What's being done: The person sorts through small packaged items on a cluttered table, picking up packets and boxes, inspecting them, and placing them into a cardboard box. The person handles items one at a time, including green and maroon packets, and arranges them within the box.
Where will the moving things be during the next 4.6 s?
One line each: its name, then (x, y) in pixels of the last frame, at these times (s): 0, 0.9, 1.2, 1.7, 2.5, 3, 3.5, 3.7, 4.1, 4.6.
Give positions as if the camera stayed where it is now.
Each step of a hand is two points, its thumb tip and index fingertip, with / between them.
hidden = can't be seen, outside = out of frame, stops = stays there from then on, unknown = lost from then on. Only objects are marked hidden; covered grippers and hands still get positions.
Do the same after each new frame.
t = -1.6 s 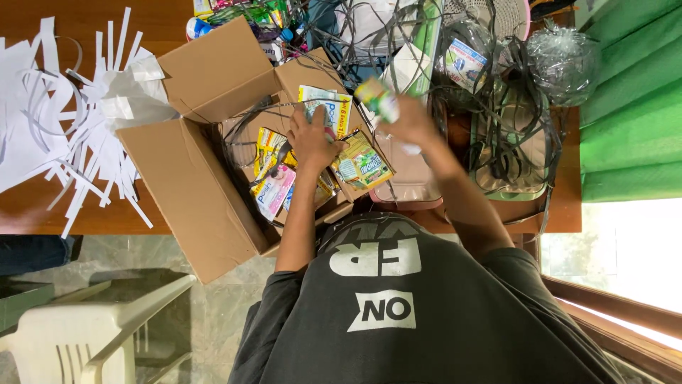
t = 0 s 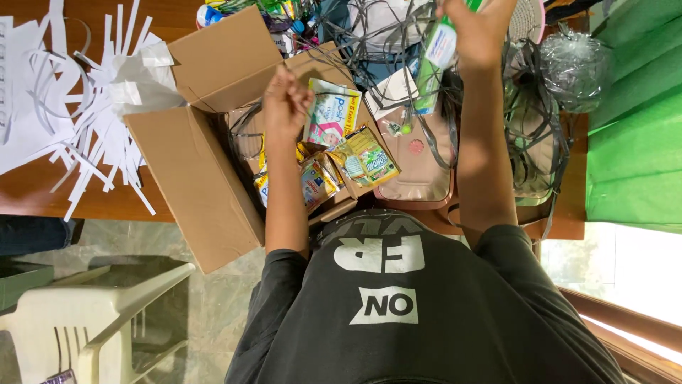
green toothpaste box: (439, 51) (362, 126) (376, 106) (372, 91) (334, 132) (335, 138) (357, 130) (362, 128) (331, 105) (326, 106)
black plastic string: (304, 105) (326, 76) (325, 92) (308, 96) (353, 117) (361, 106) (362, 94) (363, 92) (373, 92) (359, 109)
left hand: (278, 69)/(291, 79) (319, 79)/(323, 75) (319, 96)/(326, 96) (340, 99)/(292, 85) (345, 119)/(356, 114) (356, 149)/(356, 136) (376, 153)/(374, 138) (381, 152)/(376, 137) (357, 112)/(341, 93) (340, 110)/(322, 83)
right hand: outside (358, 114)/(351, 107) (374, 95)/(370, 80) (367, 105)/(386, 79) (367, 137)/(362, 132) (382, 129)/(374, 114) (370, 98)/(364, 94) (367, 97)/(361, 92) (382, 89)/(388, 76) (369, 112)/(379, 102)

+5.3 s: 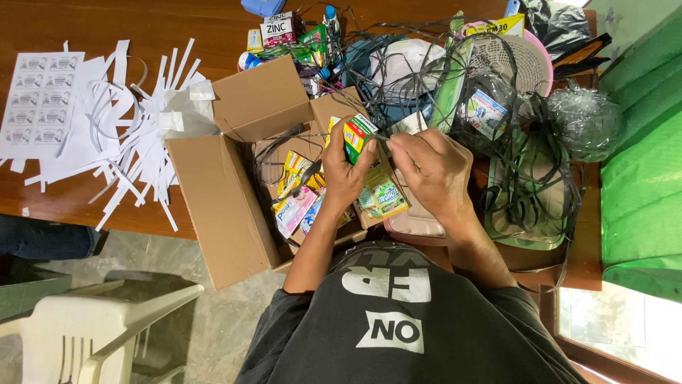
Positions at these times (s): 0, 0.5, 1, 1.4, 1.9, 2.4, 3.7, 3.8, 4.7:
black plastic string: (383, 137) (385, 136) (386, 135) (386, 135) (386, 134) (387, 135) (388, 134) (387, 132) (358, 126)
left hand: (372, 141)/(356, 118) (376, 141)/(359, 117) (377, 140)/(361, 118) (375, 139)/(359, 117) (375, 140)/(359, 118) (385, 146)/(363, 118) (384, 147)/(368, 116) (384, 146)/(368, 114) (355, 123)/(361, 128)
right hand: (393, 145)/(396, 136) (394, 144)/(399, 135) (395, 145)/(399, 136) (395, 142)/(400, 134) (394, 142)/(398, 135) (381, 150)/(391, 127) (389, 143)/(390, 132) (384, 146)/(388, 129) (368, 147)/(368, 127)

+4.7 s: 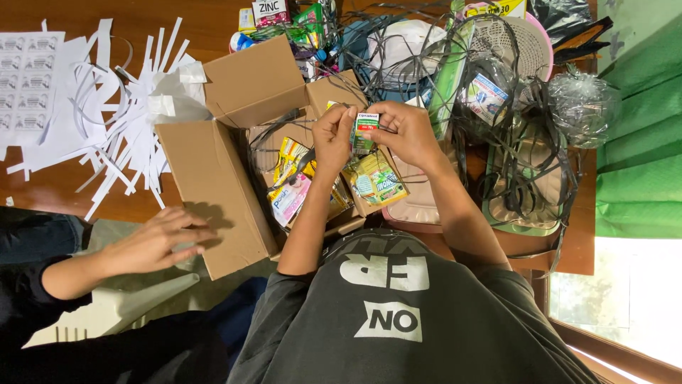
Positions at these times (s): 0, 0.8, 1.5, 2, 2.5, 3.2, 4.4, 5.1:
black plastic string: (356, 113) (370, 106) (365, 97) (363, 95) (360, 96) (369, 97) (369, 98) (376, 101)
left hand: (353, 111)/(359, 116) (349, 98)/(358, 107) (363, 108)/(371, 110) (357, 100)/(364, 107) (356, 96)/(364, 100) (362, 103)/(365, 98) (359, 101)/(359, 100) (363, 97)/(362, 97)
right hand: (367, 135)/(367, 114) (389, 109)/(389, 102) (356, 83)/(360, 72) (367, 70)/(371, 52) (365, 96)/(368, 91) (372, 100)/(369, 91) (378, 102)/(375, 106) (389, 96)/(389, 99)

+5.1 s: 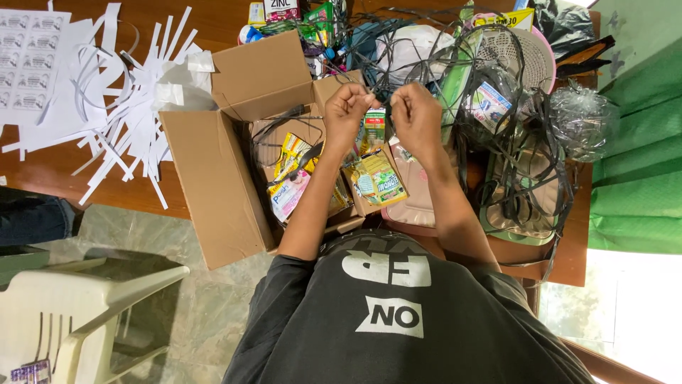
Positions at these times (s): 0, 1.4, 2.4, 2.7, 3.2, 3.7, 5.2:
green toothpaste box: (372, 128) (380, 124) (384, 121) (379, 124) (380, 123) (381, 122) (247, 5)
black plastic string: (383, 102) (380, 91) (385, 95) (382, 98) (384, 102) (394, 96) (363, 58)
left hand: (370, 97)/(369, 97) (380, 98)/(383, 92) (380, 103)/(379, 89) (376, 99)/(374, 92) (381, 102)/(380, 103) (372, 99)/(374, 106) (380, 132)/(384, 134)
right hand: (397, 98)/(397, 101) (392, 105)/(382, 96) (394, 96)/(392, 90) (387, 99)/(386, 99) (388, 99)/(384, 101) (407, 91)/(407, 89) (350, 11)/(347, 1)

